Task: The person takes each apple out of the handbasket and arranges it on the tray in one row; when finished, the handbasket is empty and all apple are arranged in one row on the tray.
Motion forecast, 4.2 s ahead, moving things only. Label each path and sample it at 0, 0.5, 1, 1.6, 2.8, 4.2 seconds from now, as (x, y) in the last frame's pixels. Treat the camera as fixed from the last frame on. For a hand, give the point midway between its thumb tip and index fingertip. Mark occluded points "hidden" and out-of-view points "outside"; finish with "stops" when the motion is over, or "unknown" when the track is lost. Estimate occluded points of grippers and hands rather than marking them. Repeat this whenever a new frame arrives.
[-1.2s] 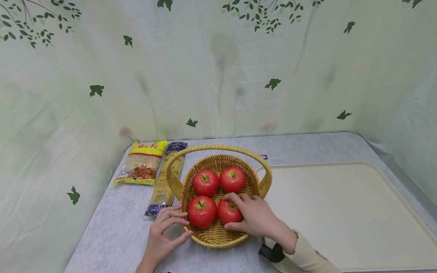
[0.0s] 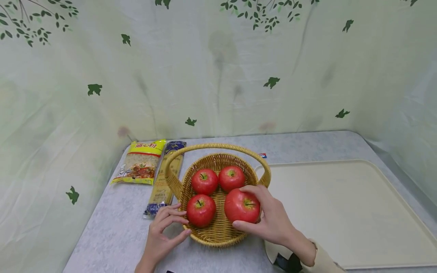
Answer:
red apple: (242, 207) (270, 203) (291, 197) (290, 199) (285, 198) (284, 198)
right hand: (230, 206) (261, 202) (284, 195) (279, 198) (273, 195) (232, 205)

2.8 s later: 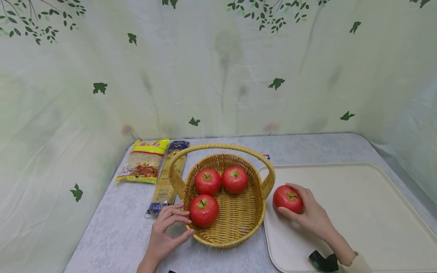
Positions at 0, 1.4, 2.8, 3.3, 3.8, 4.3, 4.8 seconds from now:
right hand: (277, 197) (236, 206) (194, 210) (193, 209) (196, 212) (195, 213) (200, 215)

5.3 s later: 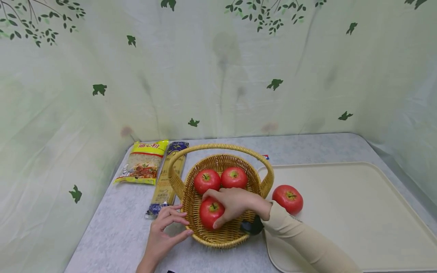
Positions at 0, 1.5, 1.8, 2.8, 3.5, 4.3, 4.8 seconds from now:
red apple: (213, 213) (219, 210) (223, 206) (263, 206) (319, 184) (319, 192) (318, 195)
right hand: (203, 213) (206, 211) (209, 207) (254, 209) (315, 180) (312, 184) (310, 187)

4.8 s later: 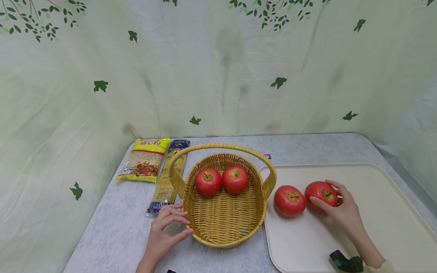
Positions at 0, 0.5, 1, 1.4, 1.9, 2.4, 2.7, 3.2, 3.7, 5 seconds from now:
red apple: (236, 180) (236, 180) (236, 180) (236, 180) (236, 180) (236, 180) (236, 180) (236, 180) (233, 178) (232, 195)
right hand: (313, 188) (310, 189) (309, 189) (311, 189) (307, 187) (256, 197) (234, 195) (217, 182) (220, 177) (219, 196)

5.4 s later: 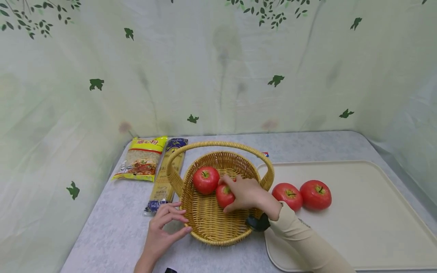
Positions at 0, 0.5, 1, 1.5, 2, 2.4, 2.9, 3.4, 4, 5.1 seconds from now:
red apple: (227, 195) (224, 194) (225, 196) (238, 201) (261, 211) (295, 204) (326, 193) (347, 188) (353, 189) (346, 193)
right hand: (215, 196) (210, 195) (210, 196) (226, 199) (250, 209) (286, 199) (321, 186) (342, 181) (348, 182) (341, 185)

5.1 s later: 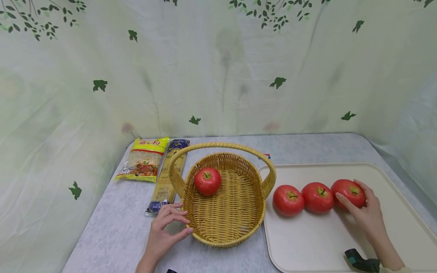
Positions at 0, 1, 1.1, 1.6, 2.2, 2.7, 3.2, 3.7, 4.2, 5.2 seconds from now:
red apple: (208, 181) (208, 181) (208, 181) (208, 181) (208, 181) (208, 181) (208, 181) (208, 182) (207, 183) (213, 192)
right hand: (343, 188) (340, 185) (340, 185) (343, 184) (291, 191) (241, 202) (206, 184) (197, 175) (196, 179) (202, 191)

